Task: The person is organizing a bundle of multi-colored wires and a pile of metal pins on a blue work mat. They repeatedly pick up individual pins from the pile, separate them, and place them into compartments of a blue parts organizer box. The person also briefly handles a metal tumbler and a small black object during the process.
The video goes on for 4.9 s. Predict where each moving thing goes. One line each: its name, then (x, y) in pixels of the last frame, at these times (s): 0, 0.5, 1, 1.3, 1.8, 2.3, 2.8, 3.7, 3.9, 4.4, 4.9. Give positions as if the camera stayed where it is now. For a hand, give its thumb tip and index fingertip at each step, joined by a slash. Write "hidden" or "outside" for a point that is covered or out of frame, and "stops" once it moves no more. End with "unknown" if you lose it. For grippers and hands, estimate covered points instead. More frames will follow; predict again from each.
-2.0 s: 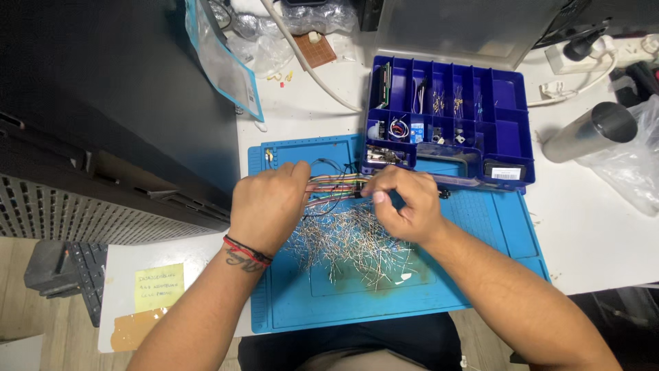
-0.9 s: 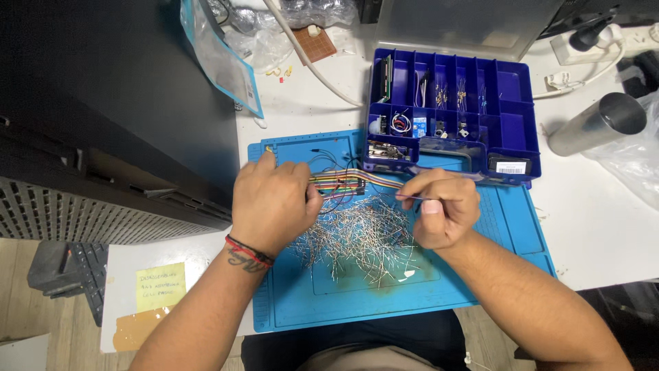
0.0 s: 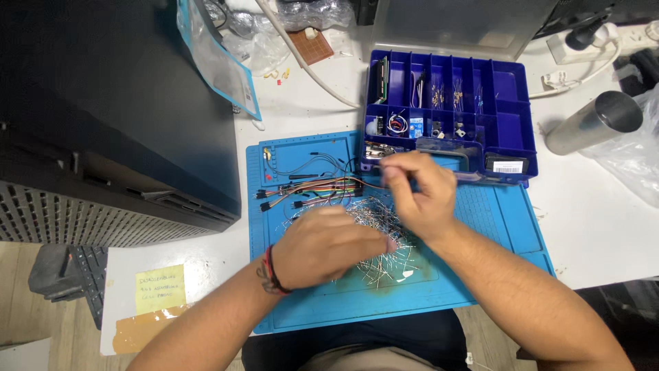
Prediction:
thin purple wire: (389, 211) (342, 196) (365, 210) (342, 184) (354, 186) (352, 196) (359, 195) (351, 183) (352, 183) (356, 186) (356, 178)
left hand: (369, 246)/(391, 246) (327, 184)/(336, 166) (359, 226)/(373, 220) (341, 189)/(348, 172) (346, 196)/(364, 185) (350, 199)/(345, 187) (347, 192)/(355, 190) (344, 190)/(353, 187) (346, 190)/(349, 186) (345, 189)/(352, 186) (348, 187)/(350, 174)
right hand: (389, 164)/(384, 163) (356, 227)/(350, 227) (364, 182)/(358, 188) (351, 201)/(350, 203) (353, 187)/(353, 182) (358, 190)/(360, 191) (367, 185)/(360, 176) (358, 186)/(354, 182) (362, 186)/(361, 172) (358, 194)/(357, 179) (365, 174)/(364, 172)

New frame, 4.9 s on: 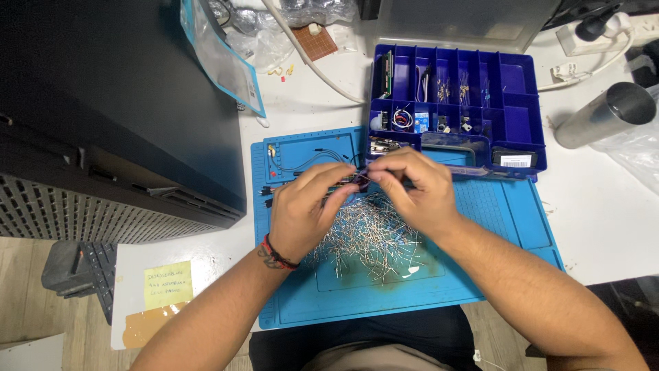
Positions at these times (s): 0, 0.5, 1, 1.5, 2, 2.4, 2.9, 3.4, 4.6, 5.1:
thin purple wire: (362, 173) (401, 117) hidden hidden hidden hidden (400, 118) stops
bundle of multi-colored jumper wires: (288, 185) (288, 185) (288, 185) (288, 185) (288, 185) (344, 185) (347, 181) (348, 181) (338, 182) (334, 180)
left hand: (354, 182)/(356, 169) (354, 188)/(356, 177) (354, 188)/(357, 183) (352, 188)/(355, 181) (346, 182)/(349, 176) (348, 197)/(343, 183) (338, 194)/(334, 193) (339, 198)/(338, 190) (319, 188)/(336, 173) (310, 193)/(335, 167)
right hand: (372, 169)/(371, 168) (415, 113)/(410, 110) (396, 129)/(393, 107) (380, 140)/(397, 117) (374, 152)/(399, 125) (372, 150)/(401, 108) (379, 192)/(396, 199) (394, 200)/(393, 195) (336, 259)/(333, 219) (332, 265)/(323, 210)

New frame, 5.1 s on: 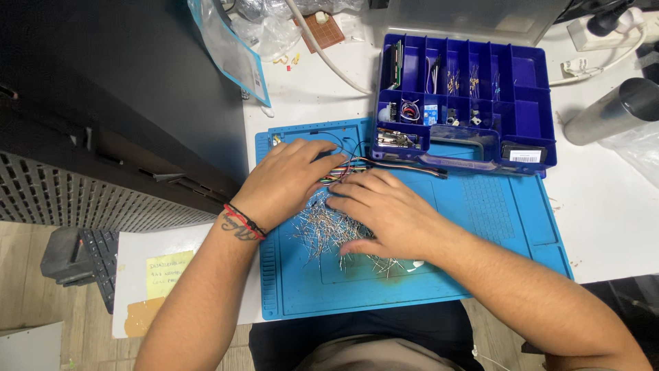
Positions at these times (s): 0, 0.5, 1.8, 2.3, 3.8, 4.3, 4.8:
thin blue-grey wire: hidden hidden (322, 206) (331, 184) (329, 146) (360, 182) (358, 181)
left hand: (317, 184)/(342, 159) (319, 181)/(337, 167) (305, 207)/(301, 209) (317, 173)/(313, 174) (312, 147)/(308, 140) (345, 177)/(344, 174) (345, 172)/(342, 171)
right hand: (339, 258)/(330, 202) (334, 280)/(320, 223) (347, 210)/(351, 199) (350, 202)/(350, 187) (348, 201)/(351, 193) (384, 183)/(386, 180) (375, 187)/(370, 171)

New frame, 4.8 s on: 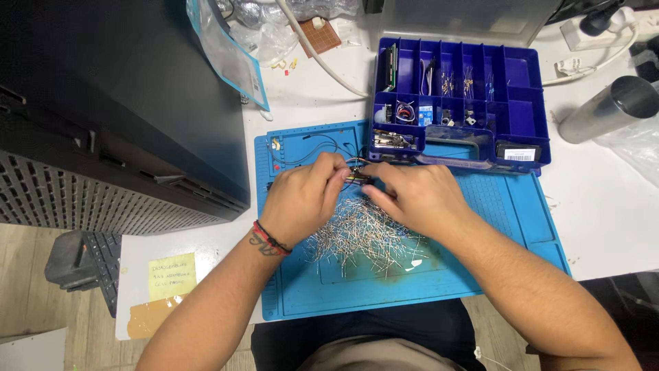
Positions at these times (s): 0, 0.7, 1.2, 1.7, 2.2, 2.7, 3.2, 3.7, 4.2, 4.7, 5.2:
thin blue-grey wire: (355, 180) (367, 157) (371, 190) (362, 179) (360, 172) (365, 179) (363, 179) (368, 179) stops
left hand: (342, 172)/(339, 171) (357, 179)/(360, 174) (364, 194)/(374, 188) (360, 181)/(361, 178) (357, 174)/(355, 161) (355, 180)/(361, 174) (356, 185)/(356, 175) (365, 189)/(361, 166) (359, 178)/(356, 154) (359, 176)/(362, 172) (358, 177)/(361, 163)
right hand: (372, 187)/(367, 171) (382, 167)/(371, 164) (375, 175)/(362, 172) (365, 182)/(356, 179) (373, 176)/(366, 173) (370, 181)/(375, 160) (370, 175)/(364, 172) (378, 170)/(370, 171) (371, 173)/(368, 167) (369, 172)/(368, 168) (373, 171)/(378, 162)

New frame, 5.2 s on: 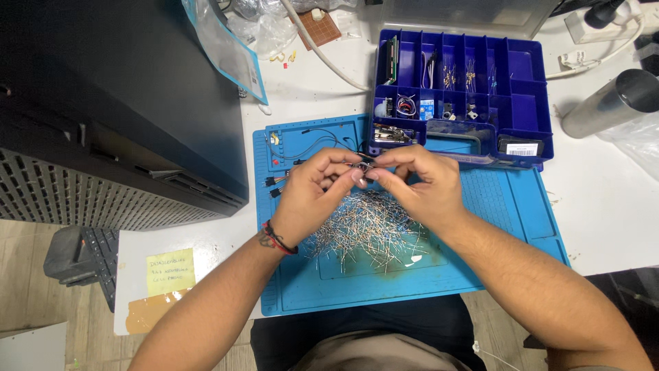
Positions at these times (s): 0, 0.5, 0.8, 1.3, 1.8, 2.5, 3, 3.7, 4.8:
right hand: (371, 167)/(377, 158) (365, 171)/(364, 161) (367, 174)/(366, 160) (368, 170)/(369, 168) (367, 177)/(369, 170) (375, 164)/(374, 161) (372, 164)/(365, 163) (371, 165)/(369, 161) (369, 168)/(373, 165)

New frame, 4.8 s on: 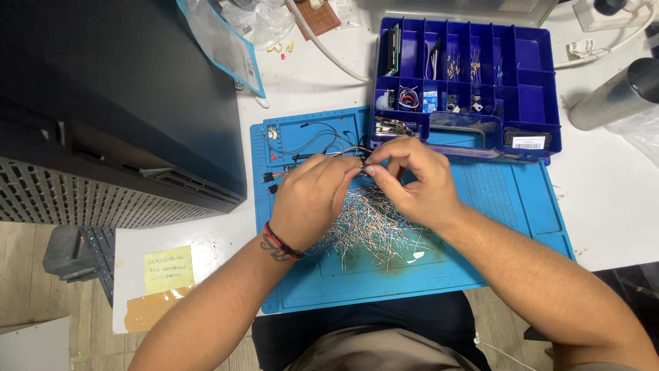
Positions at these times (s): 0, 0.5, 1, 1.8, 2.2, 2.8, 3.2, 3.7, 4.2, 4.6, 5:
thin blue-grey wire: (364, 166) (362, 161) (360, 161) (368, 147) (419, 94) (409, 96) stops
left hand: (353, 169)/(358, 164) (352, 163)/(352, 144) (353, 161)/(351, 147) (349, 158)/(351, 146) (341, 153)/(345, 142) (317, 158)/(331, 139) (305, 152)/(319, 139) (263, 127)/(286, 130) (258, 123)/(283, 133) (282, 129)/(303, 141) (346, 168)/(354, 154)
right hand: (371, 162)/(376, 159) (372, 159)/(372, 156) (364, 169)/(361, 148) (376, 153)/(370, 128) (421, 103)/(421, 71) (444, 111)/(438, 63) (416, 116)/(411, 78) (332, 232)/(316, 187) (317, 268)/(311, 209) (335, 214)/(326, 207) (366, 168)/(357, 172)

